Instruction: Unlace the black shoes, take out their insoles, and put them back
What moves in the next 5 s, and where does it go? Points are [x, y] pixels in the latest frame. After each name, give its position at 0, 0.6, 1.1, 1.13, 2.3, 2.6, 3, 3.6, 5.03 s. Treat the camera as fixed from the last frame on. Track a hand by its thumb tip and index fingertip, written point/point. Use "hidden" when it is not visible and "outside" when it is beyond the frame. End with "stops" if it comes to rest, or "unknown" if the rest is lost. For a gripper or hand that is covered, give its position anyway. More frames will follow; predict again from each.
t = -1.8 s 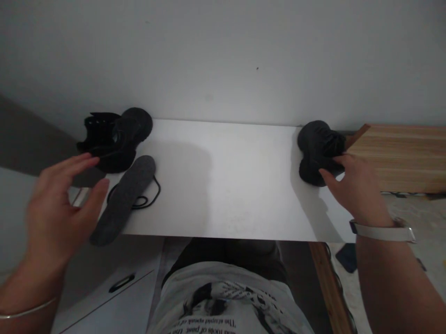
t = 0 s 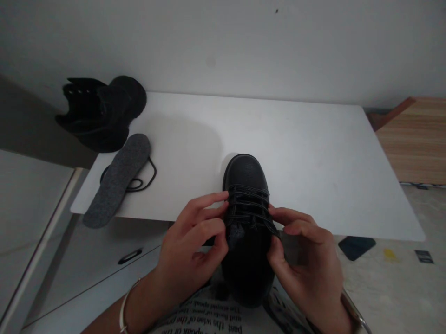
left hand: [219, 227]/[228, 235] [223, 230]/[246, 223] [217, 229]/[240, 232] [216, 229]/[240, 232] [245, 236]/[245, 228] [243, 230]/[246, 228] [241, 227]/[245, 229] [239, 228]/[244, 231] [224, 235]/[240, 237]
right hand: [274, 238]/[283, 234] [276, 239]/[265, 237] [258, 248]/[256, 232] [257, 249]/[256, 234] [264, 238]/[259, 237] [265, 241]/[261, 240] [273, 246]/[271, 248] [278, 257]/[275, 266] [272, 235]/[269, 235]

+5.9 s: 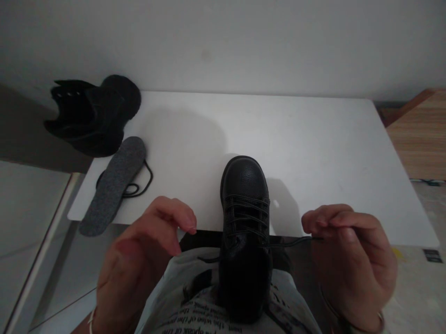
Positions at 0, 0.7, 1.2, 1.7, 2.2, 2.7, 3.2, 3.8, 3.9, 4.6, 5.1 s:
left hand: [131, 249]/[179, 260] [223, 235]/[230, 234] [219, 232]/[224, 235] [223, 235]/[227, 236] [224, 236]/[228, 233] [219, 233]/[223, 232] [208, 229]/[217, 230] [214, 232]/[221, 231] [221, 236]/[226, 234] [199, 272]/[219, 269] [214, 223]/[224, 223]
right hand: [338, 228]/[332, 226] [267, 240]/[265, 238] [269, 238]/[271, 241] [268, 240]/[268, 239] [269, 243]/[269, 234] [277, 240]/[278, 234] [286, 235]/[286, 236] [281, 240]/[280, 235] [273, 242]/[273, 239] [305, 283]/[296, 276] [281, 233]/[277, 232]

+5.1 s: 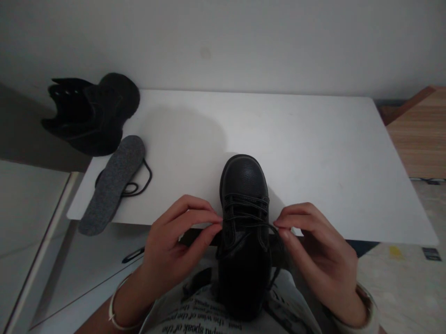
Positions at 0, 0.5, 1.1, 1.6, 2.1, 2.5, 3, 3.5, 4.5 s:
black shoelace: [246, 218] [246, 216] [247, 216] [246, 215] [245, 214] [246, 212] [246, 208] stops
left hand: [213, 221]/[223, 222] [220, 220]/[229, 219] [218, 220]/[224, 216] [213, 220]/[217, 218] [206, 217]/[212, 215] [200, 212]/[206, 213] [190, 207]/[196, 207] unknown
right hand: [281, 231]/[276, 230] [272, 225]/[266, 221] [272, 223]/[272, 224] [272, 224]/[271, 222] [282, 222]/[284, 219] [291, 218]/[291, 220] [316, 214]/[315, 218] [390, 311]/[325, 289] [270, 213]/[273, 221]

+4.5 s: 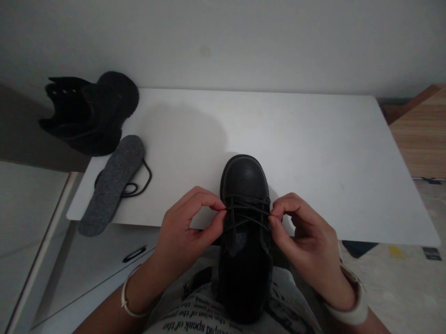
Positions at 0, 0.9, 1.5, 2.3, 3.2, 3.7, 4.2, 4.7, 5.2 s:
black shoelace: [247, 210] [247, 208] [246, 205] stops
left hand: [219, 208]/[224, 211] [214, 207]/[217, 210] [212, 207]/[215, 206] [206, 204]/[210, 202] [195, 203]/[200, 202] [126, 251]/[144, 246] unknown
right hand: [271, 215]/[274, 223] [277, 215]/[279, 221] [281, 212]/[282, 215] [297, 205]/[296, 210] [316, 203]/[310, 220] [394, 247]/[356, 267] [327, 240]/[305, 257] [271, 207]/[268, 205] [270, 206]/[272, 211]

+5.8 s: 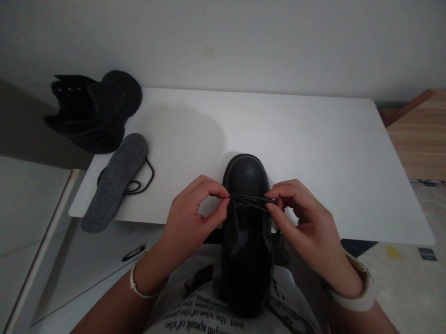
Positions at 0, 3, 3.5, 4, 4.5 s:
black shoelace: [249, 200] [196, 229] [161, 200] [140, 182] [125, 170]
right hand: [271, 203]/[268, 200] [252, 273]/[223, 281] [291, 227]/[289, 219] [300, 223]/[300, 217] [280, 230]/[277, 209]

